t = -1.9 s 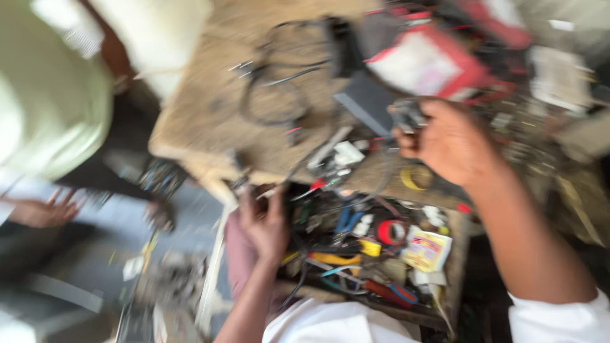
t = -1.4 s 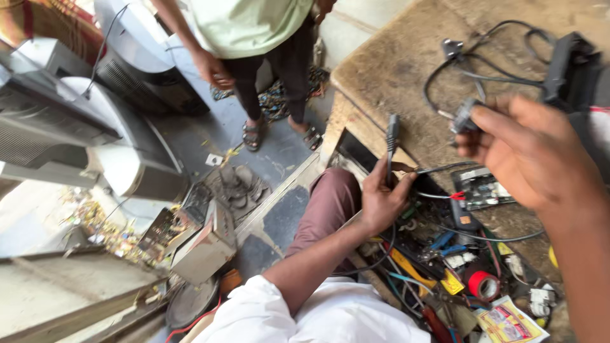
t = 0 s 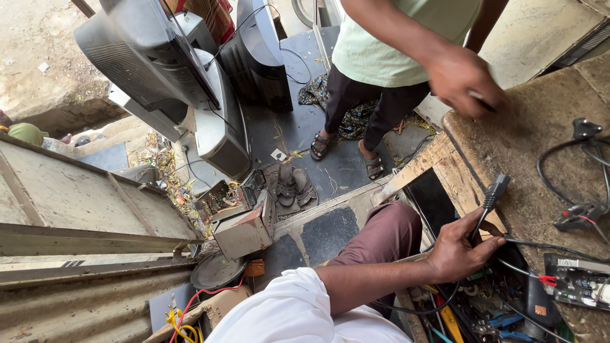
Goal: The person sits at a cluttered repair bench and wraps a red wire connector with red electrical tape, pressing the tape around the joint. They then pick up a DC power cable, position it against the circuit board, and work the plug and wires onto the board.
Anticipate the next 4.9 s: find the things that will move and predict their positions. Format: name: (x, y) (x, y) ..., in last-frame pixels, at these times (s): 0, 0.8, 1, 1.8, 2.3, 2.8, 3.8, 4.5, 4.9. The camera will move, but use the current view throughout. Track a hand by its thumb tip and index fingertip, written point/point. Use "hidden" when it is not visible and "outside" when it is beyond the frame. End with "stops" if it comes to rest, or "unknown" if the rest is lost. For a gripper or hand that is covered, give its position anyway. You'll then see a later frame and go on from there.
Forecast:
black power cable with plug: (493, 195) (468, 191) (469, 191) (421, 166) outside outside outside stops
left hand: (499, 242)/(491, 212) (475, 242)/(472, 226) (475, 240)/(472, 220) (408, 200)/(426, 189) outside (497, 307)/(506, 279) (513, 288)/(499, 280) (499, 279)/(495, 259) (499, 281)/(496, 257)

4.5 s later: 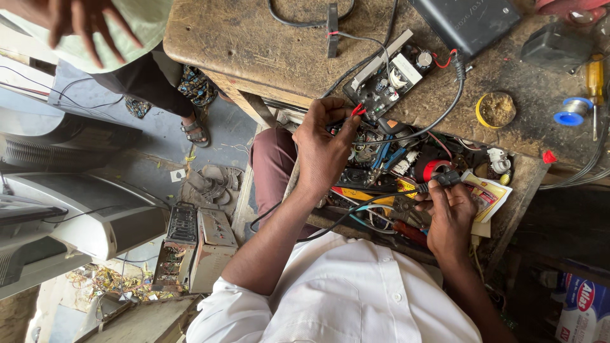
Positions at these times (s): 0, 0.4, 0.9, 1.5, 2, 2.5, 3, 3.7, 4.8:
black power cable with plug: (438, 180) (439, 181) (439, 182) (439, 181) (439, 178) (439, 177) (439, 179) (440, 180) (462, 180)
left hand: (357, 117)/(343, 105) (358, 119)/(341, 105) (357, 118)/(337, 98) (360, 111)/(337, 98) (361, 112)/(350, 100) (359, 103)/(353, 102) (358, 102)/(351, 103) (358, 100)/(352, 102) (341, 209)/(329, 173)
right hand: (433, 183)/(432, 174) (433, 183)/(432, 174) (433, 183)/(431, 174) (433, 183)/(432, 174) (433, 182)/(432, 177) (432, 182)/(430, 176) (431, 183)/(430, 176) (432, 183)/(431, 174) (463, 195)/(460, 171)

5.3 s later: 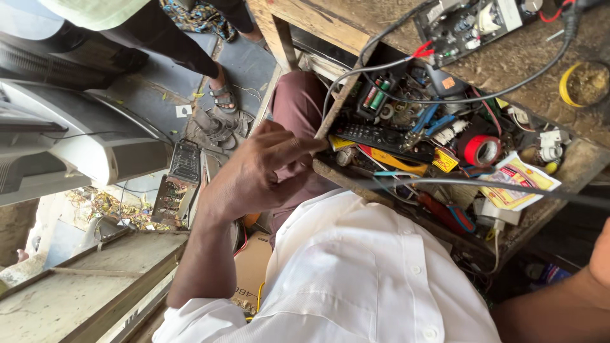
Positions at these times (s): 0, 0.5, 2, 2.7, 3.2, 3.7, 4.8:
black power cable with plug: (457, 183) (561, 167) (477, 131) (483, 138) (492, 134) (490, 134) (485, 135)
left hand: (313, 178)/(322, 145) (330, 215)/(339, 184) (286, 141)/(269, 123) (286, 141)/(277, 126) (295, 143)/(279, 124) stops
right hand: outside (557, 193)/(547, 168) (495, 148)/(472, 133) (487, 153)/(475, 156) (504, 149)/(483, 139) (501, 152)/(480, 135) (497, 151)/(476, 135)

